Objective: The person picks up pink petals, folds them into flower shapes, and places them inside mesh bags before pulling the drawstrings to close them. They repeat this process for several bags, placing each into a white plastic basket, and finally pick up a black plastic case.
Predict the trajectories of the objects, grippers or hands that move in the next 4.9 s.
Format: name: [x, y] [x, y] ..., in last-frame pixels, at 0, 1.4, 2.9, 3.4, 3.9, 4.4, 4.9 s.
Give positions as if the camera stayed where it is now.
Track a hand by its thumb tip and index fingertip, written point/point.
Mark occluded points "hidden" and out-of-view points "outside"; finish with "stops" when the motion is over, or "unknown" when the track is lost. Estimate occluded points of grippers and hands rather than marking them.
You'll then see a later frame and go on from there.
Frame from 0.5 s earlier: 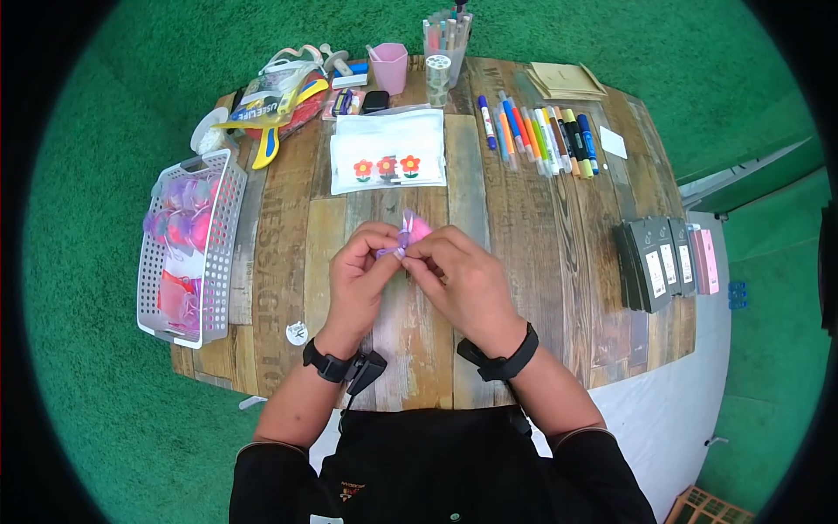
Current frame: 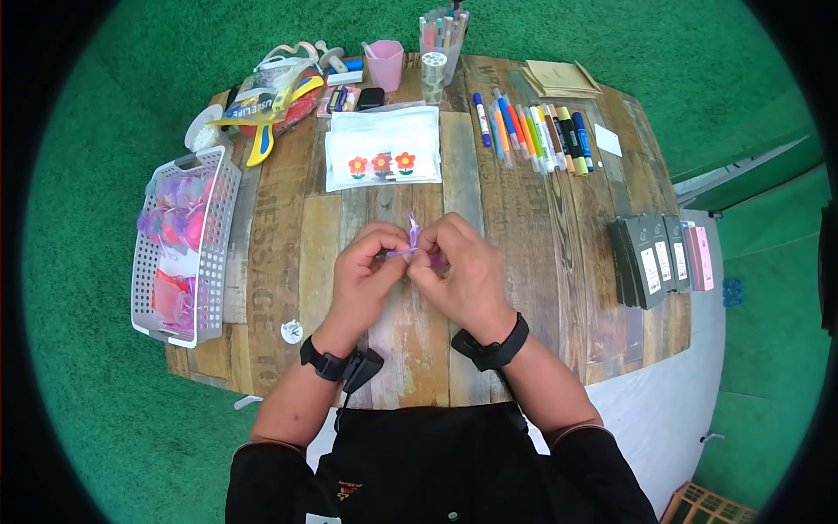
purple mesh bag with pink petals: [414, 246] [407, 228] [410, 269] [414, 273] [411, 274] [412, 273] [424, 260]
right hand: [420, 253]/[427, 247] [412, 251]/[417, 240] [416, 248]/[417, 243] [420, 251]/[423, 251] [412, 260]/[420, 253] [411, 261]/[419, 238] [420, 271]/[410, 250]

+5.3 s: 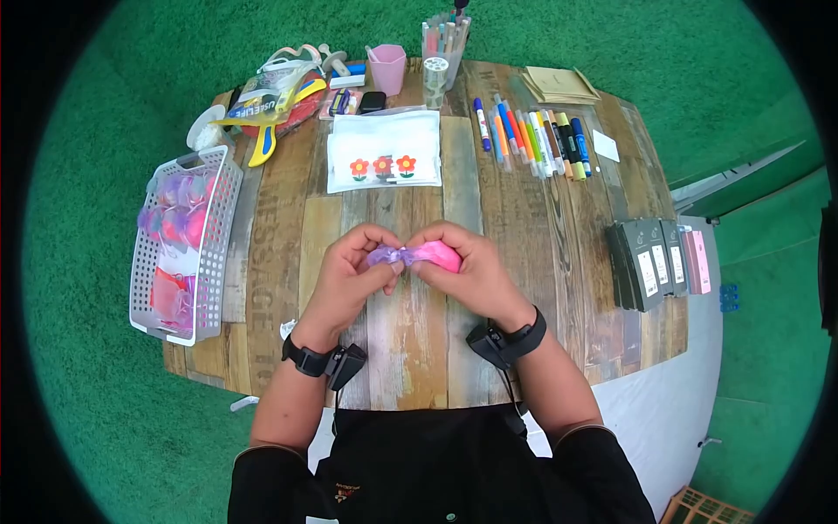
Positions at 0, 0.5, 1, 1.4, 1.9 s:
purple mesh bag with pink petals: [422, 255] [418, 279] [418, 280] [392, 279] [153, 363]
left hand: [396, 263]/[397, 248] [410, 269]/[409, 259] [413, 272]/[408, 268] [375, 285]/[372, 277] [146, 380]/[143, 371]
right hand: [417, 271]/[412, 250] [418, 267]/[419, 253] [422, 261]/[424, 251] [404, 275]/[401, 222] [402, 281]/[394, 256]

